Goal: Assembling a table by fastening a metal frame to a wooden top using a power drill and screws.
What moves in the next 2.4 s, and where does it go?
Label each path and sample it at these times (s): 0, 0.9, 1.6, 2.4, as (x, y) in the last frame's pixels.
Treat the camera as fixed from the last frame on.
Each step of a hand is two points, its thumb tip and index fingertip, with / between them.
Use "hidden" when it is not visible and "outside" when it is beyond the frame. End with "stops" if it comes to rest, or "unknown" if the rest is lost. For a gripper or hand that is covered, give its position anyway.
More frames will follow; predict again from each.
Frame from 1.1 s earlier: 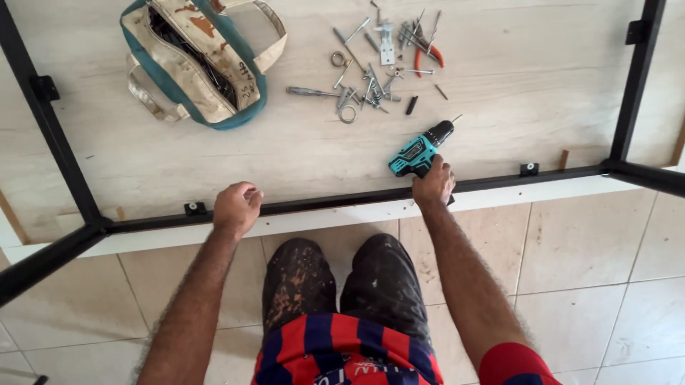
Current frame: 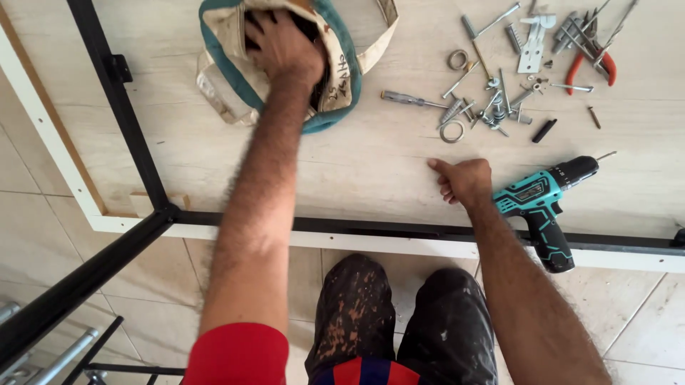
camouflage tool bag with teal trim: (284, 62) (250, 78) (248, 78) (228, 63)
left hand: (324, 28)/(280, 4) (286, 78)/(226, 45) (251, 68)/(236, 57) (243, 89)/(234, 98)

